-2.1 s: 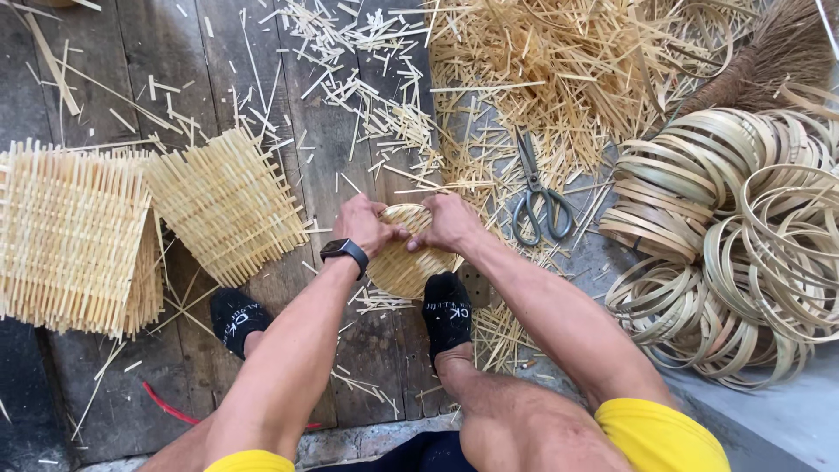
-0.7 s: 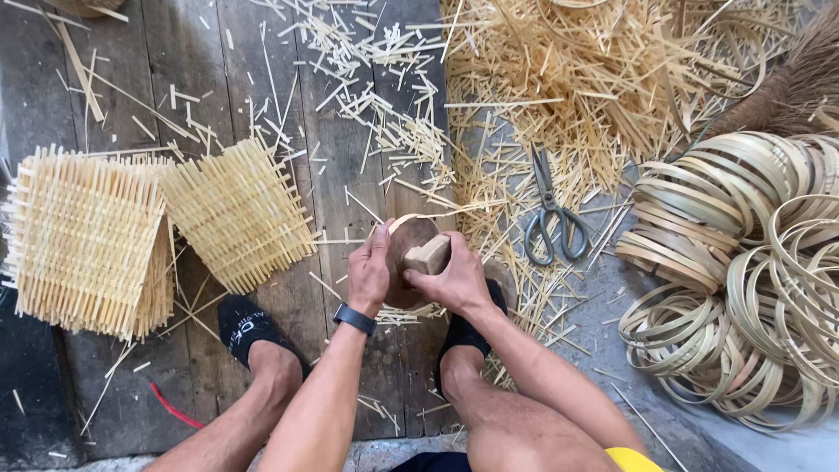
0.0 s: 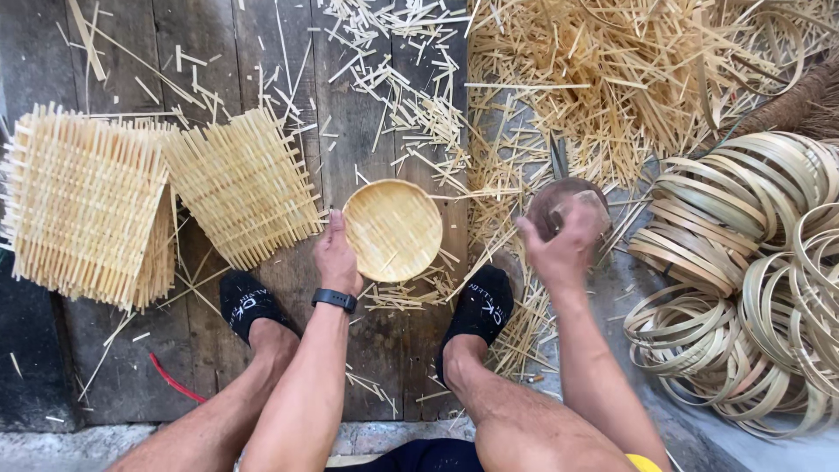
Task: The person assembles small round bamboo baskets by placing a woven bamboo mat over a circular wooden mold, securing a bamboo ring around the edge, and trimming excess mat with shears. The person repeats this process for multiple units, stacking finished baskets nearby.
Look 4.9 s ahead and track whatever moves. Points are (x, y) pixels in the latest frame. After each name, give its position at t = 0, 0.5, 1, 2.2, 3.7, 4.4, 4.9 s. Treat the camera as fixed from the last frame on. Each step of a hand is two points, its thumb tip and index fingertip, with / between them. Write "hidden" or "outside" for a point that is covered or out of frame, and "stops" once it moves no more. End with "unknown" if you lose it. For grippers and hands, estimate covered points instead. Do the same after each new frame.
small round bamboo basket: (391, 231) (409, 215) (417, 236) outside stops
woven bamboo mat: (244, 187) (244, 187) (244, 187) (244, 187) (401, 208) (414, 205) (416, 204)
left hand: (334, 216)/(352, 216) (353, 224)/(372, 214) (368, 226)/(374, 218) (427, 242)/(425, 233) (393, 272)/(390, 241) (355, 215)/(349, 202) (300, 191)/(286, 182)
right hand: (516, 219)/(563, 195) (445, 249)/(447, 250) (451, 258)/(459, 249) (565, 224)/(626, 192) (453, 210)/(455, 198) (487, 201)/(505, 182) (838, 258)/outside

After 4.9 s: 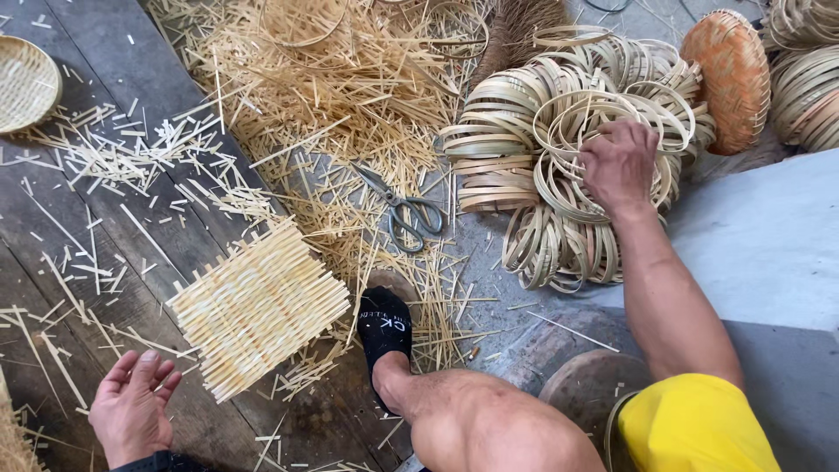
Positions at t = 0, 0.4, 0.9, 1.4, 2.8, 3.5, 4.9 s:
thin bamboo ring: (613, 134) (321, 309) (312, 403) (307, 391) (257, 336) (256, 292) (278, 288)
left hand: (148, 353)/(133, 353) (198, 279)/(239, 265) (175, 334)/(239, 343) (155, 321)/(221, 367) (177, 307)/(177, 334) (192, 313)/(195, 308) (236, 305)/(228, 306)
right hand: (586, 153)/(591, 154) (423, 292)/(406, 292) (246, 360)/(239, 341) (223, 358)/(216, 360) (283, 250)/(320, 272) (296, 256)/(298, 247) (311, 254)/(312, 249)

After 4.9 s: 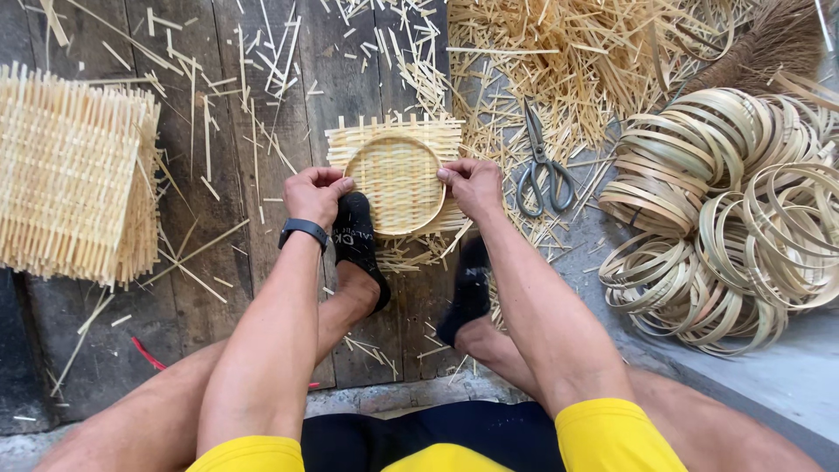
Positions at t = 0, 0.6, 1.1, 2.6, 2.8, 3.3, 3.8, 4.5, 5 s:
round wooden mold with block handle: hidden hidden hidden hidden (400, 157) (414, 183) (425, 191) stops
woven bamboo mat: (396, 177) (412, 167) (415, 154) (403, 177) (430, 173) (423, 183) (441, 198) (434, 192) (432, 186)
metal shears: (541, 164) (541, 164) (541, 164) (541, 164) (541, 164) (533, 169) (527, 199) (481, 177) (477, 184)
left hand: (349, 181)/(341, 177) (374, 133)/(372, 133) (387, 128)/(390, 127) (395, 162)/(393, 133) (403, 217)/(420, 203) (444, 201)/(397, 138) (421, 226)/(426, 149) (425, 226)/(428, 165) (447, 216)/(437, 159)
right hand: (440, 172)/(442, 168) (393, 221)/(390, 158) (383, 227)/(376, 167) (584, 136)/(601, 136) (590, 187)/(596, 185) (533, 201)/(546, 189) (515, 213)/(539, 210) (489, 189)/(511, 175) (495, 198)/(513, 186)

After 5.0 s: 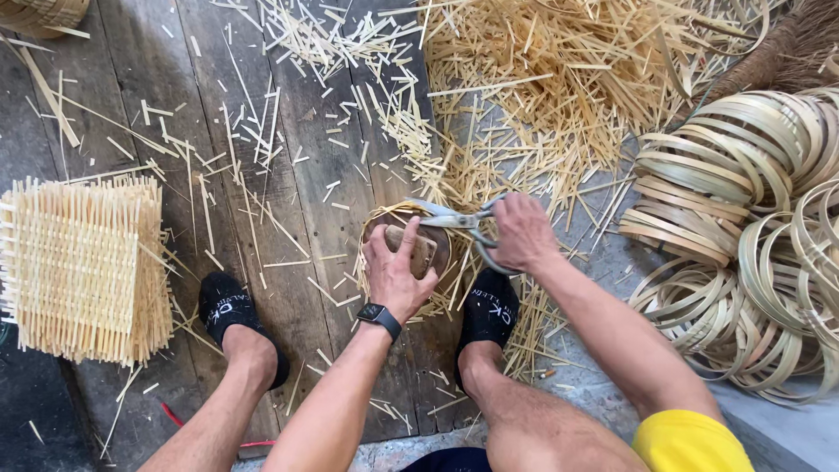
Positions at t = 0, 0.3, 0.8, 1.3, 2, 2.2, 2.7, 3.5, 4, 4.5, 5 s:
round wooden mold with block handle: (408, 252) (405, 254) (413, 253) (402, 252) (400, 255) (400, 254) (388, 250) (392, 246) (403, 254) (405, 261) (420, 259)
woven bamboo mat: (404, 254) (401, 256) (405, 256) (392, 252) (395, 253) (395, 253) (386, 247) (392, 246) (401, 254) (407, 258) (420, 257)
thin bamboo ring: hidden hidden hidden hidden hidden hidden (386, 247) (392, 246) (401, 254) (407, 258) (420, 257)
metal shears: (472, 223) (478, 224) (471, 219) (467, 223) (474, 224) (486, 218) (470, 219) (473, 211) (465, 224) (533, 189) (535, 196)
left hand: (431, 271)/(414, 218) (424, 282)/(429, 233) (413, 292)/(433, 254) (420, 274)/(387, 218) (400, 289)/(420, 233) (401, 289)/(425, 236) (422, 273)/(377, 218) (415, 272)/(410, 224) (411, 289)/(428, 241) (386, 214)/(381, 213) (417, 210)/(411, 206)
right hand: (492, 237)/(512, 221) (499, 229)/(511, 217) (489, 228)/(506, 216) (482, 241)/(502, 214) (501, 222)/(510, 224) (494, 231)/(514, 208) (486, 227)/(506, 213) (484, 220)/(508, 222) (479, 239)/(501, 221) (512, 227)/(532, 197) (449, 239)/(453, 236)

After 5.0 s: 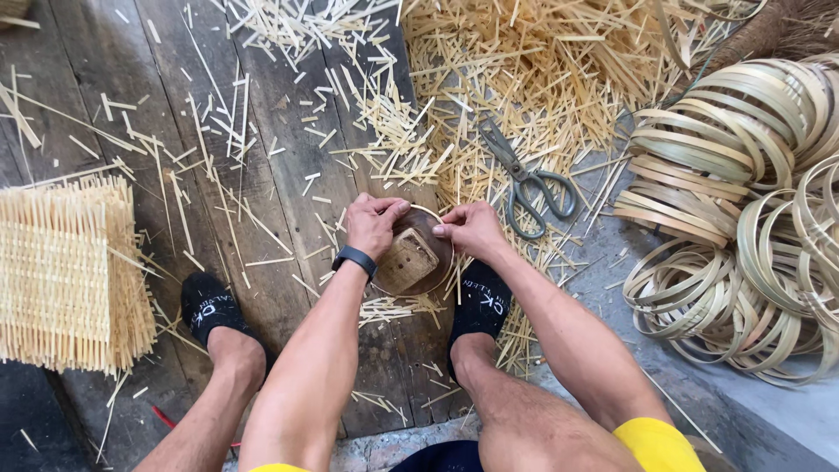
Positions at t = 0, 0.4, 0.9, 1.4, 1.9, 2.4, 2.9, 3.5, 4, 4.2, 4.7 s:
round wooden mold with block handle: (408, 253) (404, 256) (400, 242) (388, 243) (412, 247) (460, 245) (406, 260) (362, 249) (364, 242) (365, 244) (346, 274)
woven bamboo mat: (408, 250) (405, 255) (400, 242) (389, 242) (394, 235) (349, 260) hidden hidden hidden hidden hidden
thin bamboo ring: (408, 250) (405, 255) (400, 242) (389, 242) (396, 234) (349, 260) hidden hidden hidden hidden hidden
woven bamboo mat: (45, 275) (45, 275) (45, 275) (45, 275) (45, 275) (45, 275) (45, 275) (43, 267) (103, 220) (106, 225) (241, 204)
woven bamboo mat: hidden hidden hidden hidden hidden hidden hidden hidden (103, 239) (108, 240) (133, 235)
left hand: (401, 203)/(396, 198) (370, 246)/(364, 241) (377, 274)/(383, 268) (364, 267)/(366, 257) (377, 232)/(381, 220) (312, 269)/(315, 270) (378, 243)/(386, 237) (155, 278)/(38, 272) (164, 273)/(147, 245) (191, 281)/(170, 251) (247, 273)/(268, 240)
right hand: (436, 231)/(440, 227) (443, 248)/(445, 244) (442, 256)/(438, 256) (432, 249)/(439, 241) (405, 268)/(436, 231) (479, 254)/(484, 214) (448, 242)/(426, 221) (406, 256)/(397, 259) (421, 255)/(419, 267) (423, 257)/(421, 269) (439, 227)/(413, 228)

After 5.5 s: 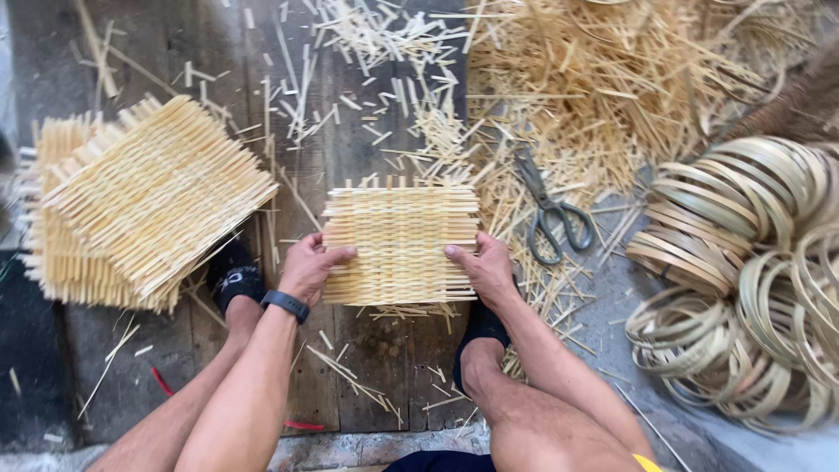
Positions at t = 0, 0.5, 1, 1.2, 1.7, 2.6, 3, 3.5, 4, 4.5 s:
woven bamboo mat: (399, 244) (414, 254) stops
thin bamboo ring: hidden outside outside (559, 295) (487, 406) (446, 290) (426, 292) (421, 282) (413, 237) (417, 239)
left hand: (349, 252)/(336, 236) (305, 223)/(289, 214) (333, 209)/(336, 199) (467, 233)/(494, 242) (425, 238)/(472, 308) (345, 235)/(391, 242) (354, 216)/(353, 248) (356, 213)/(348, 249) (362, 225)/(359, 220) (371, 235)/(365, 229)
right hand: (442, 250)/(447, 237) (809, 280)/(837, 279) (833, 287)/(826, 291) (583, 382)/(585, 373) (467, 345)/(461, 329) (528, 247)/(505, 233) (523, 241)/(487, 268) (509, 223)/(492, 262) (464, 226)/(467, 219) (463, 228)/(466, 219)

